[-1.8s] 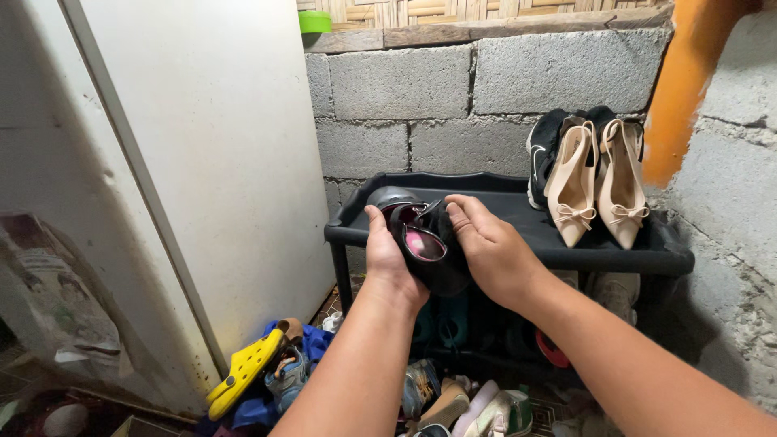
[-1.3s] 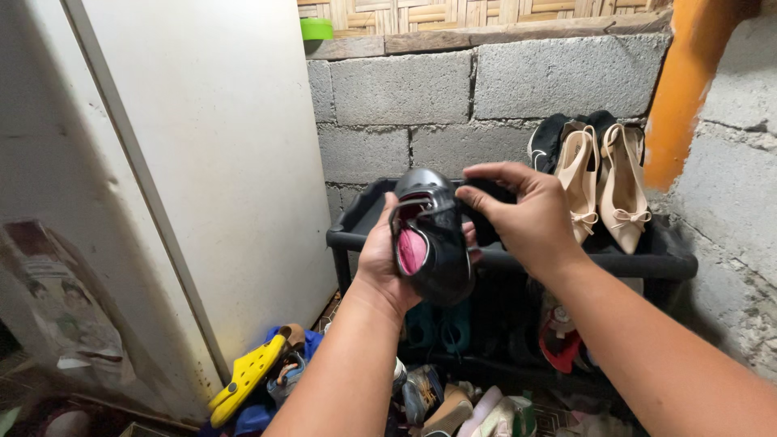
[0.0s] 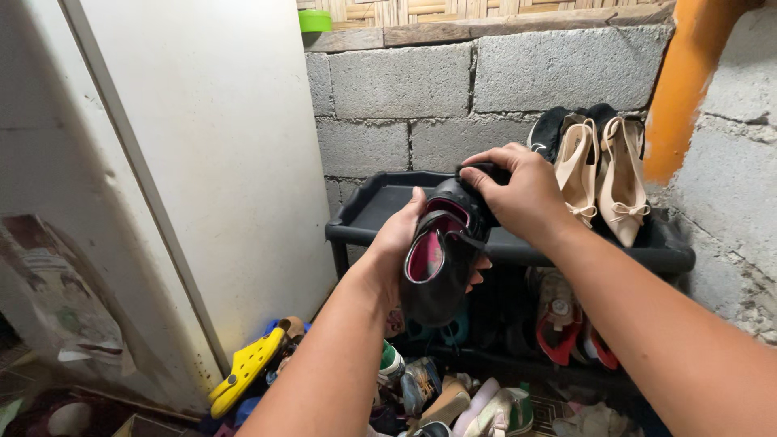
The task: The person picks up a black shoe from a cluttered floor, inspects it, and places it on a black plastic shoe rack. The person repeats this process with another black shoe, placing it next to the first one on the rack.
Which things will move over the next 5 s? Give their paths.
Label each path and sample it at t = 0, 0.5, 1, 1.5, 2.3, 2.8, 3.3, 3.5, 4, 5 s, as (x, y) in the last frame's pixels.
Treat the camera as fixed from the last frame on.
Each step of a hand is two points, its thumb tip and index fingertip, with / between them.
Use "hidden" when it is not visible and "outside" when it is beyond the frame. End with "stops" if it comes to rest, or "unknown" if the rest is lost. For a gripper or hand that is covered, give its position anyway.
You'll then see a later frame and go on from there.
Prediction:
black strap shoe with pink lining: (442, 249) (455, 250) (457, 260) (465, 251) (450, 254) (439, 243) (417, 234) (408, 229) (407, 239) (376, 229)
black wiping cloth: (483, 182) (484, 187) (474, 193) (486, 175) (459, 213) (460, 219) (447, 228) (446, 228) (427, 231) (428, 256)
left hand: (417, 187)/(477, 230) (424, 194)/(470, 230) (423, 180)/(443, 233) (441, 204)/(468, 229) (410, 209)/(437, 217) (402, 202)/(420, 209) (402, 185)/(417, 209) (381, 188)/(408, 209) (401, 199)/(420, 214) (370, 205)/(343, 232)
right hand: (464, 175)/(465, 166) (461, 183)/(464, 174) (452, 197)/(452, 188) (466, 171)/(463, 164) (438, 231)/(438, 218) (436, 239)/(435, 229) (421, 241)/(425, 222) (418, 242)/(422, 227) (406, 239)/(413, 219) (406, 262)/(407, 244)

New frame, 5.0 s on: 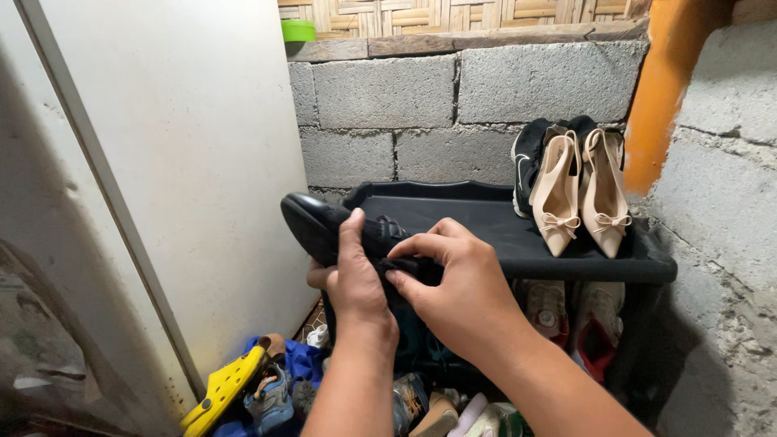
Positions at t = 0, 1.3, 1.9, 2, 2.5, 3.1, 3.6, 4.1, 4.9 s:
black strap shoe with pink lining: (362, 240) (366, 229) (372, 226) (373, 227) (380, 234) (372, 244) (377, 248) (373, 258) (364, 255)
black wiping cloth: (415, 269) (445, 246) (477, 239) (478, 240) (461, 238) (458, 288) (444, 286) (425, 253) (430, 267)
left hand: (355, 217)/(327, 244) (358, 206)/(384, 205) (367, 204)/(391, 204) (364, 201)/(391, 202) (368, 211)/(378, 212) (339, 224)/(381, 221) (334, 224)/(374, 212) (327, 229)/(375, 213) (321, 229)/(370, 215)
right hand: (393, 276)/(394, 257) (426, 246)/(432, 227) (460, 228)/(461, 224) (461, 225)/(458, 218) (435, 231)/(442, 214) (450, 232)/(434, 234) (431, 229)/(419, 226) (407, 245)/(405, 239) (413, 250)/(405, 244)

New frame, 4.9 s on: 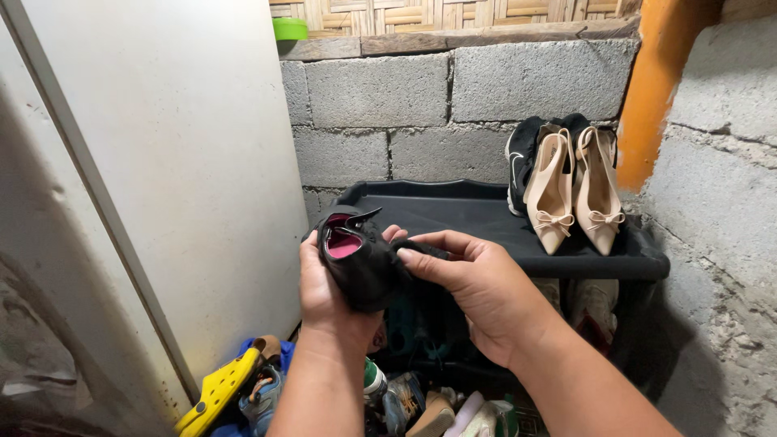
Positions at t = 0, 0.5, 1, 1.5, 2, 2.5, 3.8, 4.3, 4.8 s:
black strap shoe with pink lining: (358, 257) (394, 256) (391, 252) (403, 251) (408, 255) (420, 263) (431, 286) (438, 293) (437, 291)
black wiping cloth: (425, 269) (449, 256) (445, 249) (457, 239) (461, 240) (458, 202) (458, 200) (450, 200) (460, 207)
left hand: (315, 232)/(364, 217) (359, 228)/(389, 227) (352, 231)/(388, 227) (369, 215)/(396, 217) (377, 220)/(386, 209) (406, 223)/(416, 205) (427, 259)/(407, 221) (440, 255)/(408, 214) (431, 258)/(414, 228)
right hand: (408, 252)/(399, 247) (433, 234)/(430, 230) (424, 235)/(425, 231) (437, 228)/(437, 223) (441, 234)/(444, 232) (433, 202)/(439, 194) (431, 204)/(443, 193) (428, 207)/(439, 195) (436, 206)/(443, 202)

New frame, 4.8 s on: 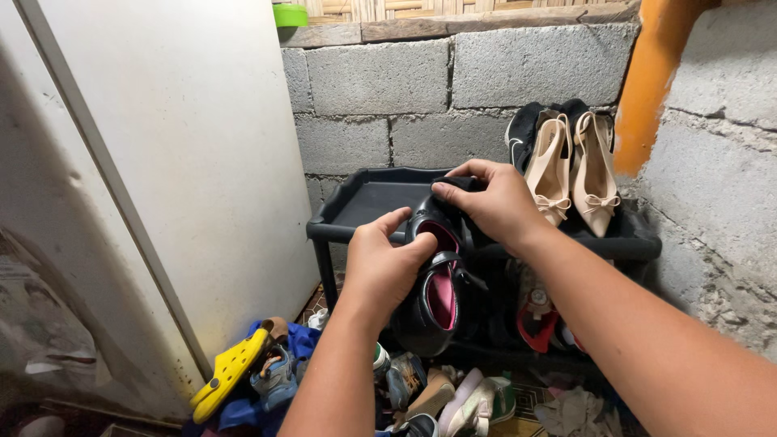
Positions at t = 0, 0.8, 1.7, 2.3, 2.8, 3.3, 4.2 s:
black strap shoe with pink lining: (437, 269) (422, 248) (441, 259) (438, 259) (440, 259) (438, 262) (436, 265)
black wiping cloth: (459, 189) (474, 255) (483, 247) (484, 245) (485, 246) (476, 244) (479, 251)
left hand: (431, 238)/(414, 210) (395, 225)/(372, 212) (417, 225)/(428, 226) (421, 224)/(432, 229) (421, 230)/(429, 229) (419, 229)/(425, 229) (417, 226)/(431, 236)
right hand: (435, 189)/(443, 185) (449, 231)/(445, 236) (449, 243)/(453, 226) (446, 239)/(454, 223) (445, 249)/(450, 227) (437, 260)/(437, 240) (442, 272)/(439, 253)

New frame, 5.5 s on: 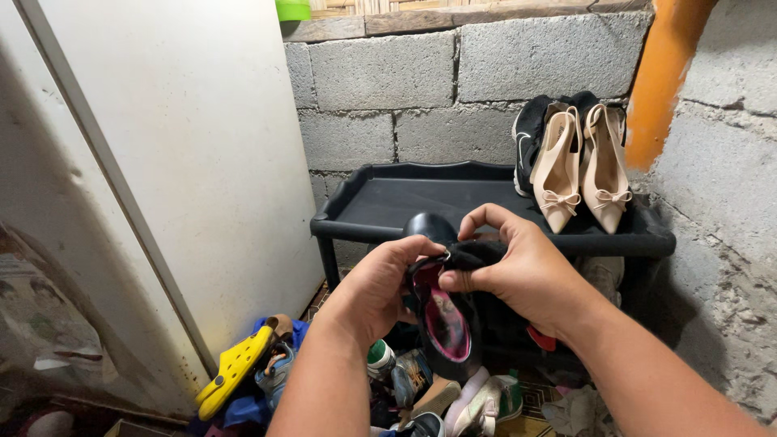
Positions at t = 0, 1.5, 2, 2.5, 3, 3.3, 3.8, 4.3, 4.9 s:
black strap shoe with pink lining: (442, 291) (452, 300) (442, 297) (448, 280) (435, 267) (434, 262) (447, 251) (447, 233) (429, 241)
black wiping cloth: (478, 255) (481, 240) (478, 234) (488, 212) (487, 246) (493, 272) (490, 299) (476, 291) (458, 245)
left hand: (435, 245)/(444, 260) (439, 254)/(438, 267) (429, 253)/(431, 259) (449, 247)/(448, 249) (415, 216)/(433, 235) (420, 214)/(443, 225) (426, 209)/(391, 222) (423, 214)/(425, 230) (396, 202)/(401, 232)
right hand: (442, 285)/(460, 245) (449, 245)/(449, 248) (445, 245)/(446, 242) (459, 215)/(466, 214) (452, 255)/(454, 253) (477, 224)/(465, 246) (464, 231)/(453, 249) (473, 222)/(445, 236) (434, 235)/(427, 217)

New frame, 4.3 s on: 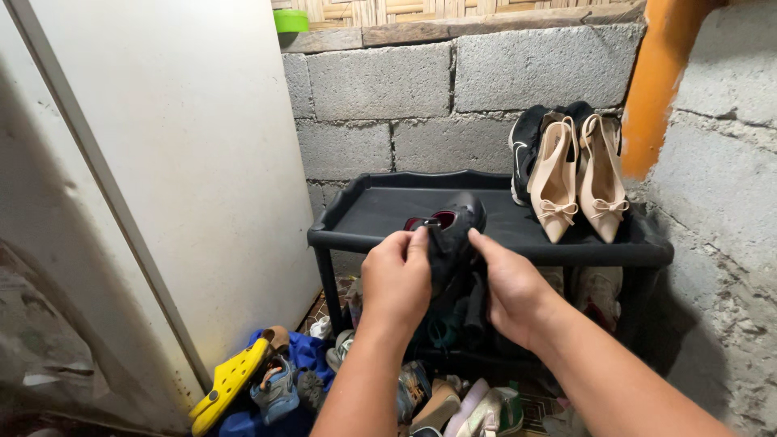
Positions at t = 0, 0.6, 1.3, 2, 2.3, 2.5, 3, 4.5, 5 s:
black strap shoe with pink lining: (446, 245) (428, 253) (435, 259) (442, 242) (440, 235) (435, 243) (434, 243) (427, 240) (432, 236)
black wiping cloth: (475, 303) (457, 258) (469, 247) (470, 233) (486, 213) (468, 238) (467, 236) (457, 233) (470, 227)
left hand: (421, 226)/(423, 242) (394, 215)/(399, 244) (404, 212)/(407, 248) (407, 191)/(414, 225) (408, 194)/(413, 229) (403, 196)/(409, 230) (398, 195)/(407, 231) (387, 191)/(396, 225) (393, 186)/(399, 220)
right hand: (472, 235)/(443, 248) (433, 248)/(426, 229) (448, 240)/(445, 225) (445, 225)/(444, 208) (470, 202)/(470, 192) (447, 234)/(446, 221) (445, 232)/(444, 218) (436, 228)/(435, 214) (448, 219)/(449, 209)

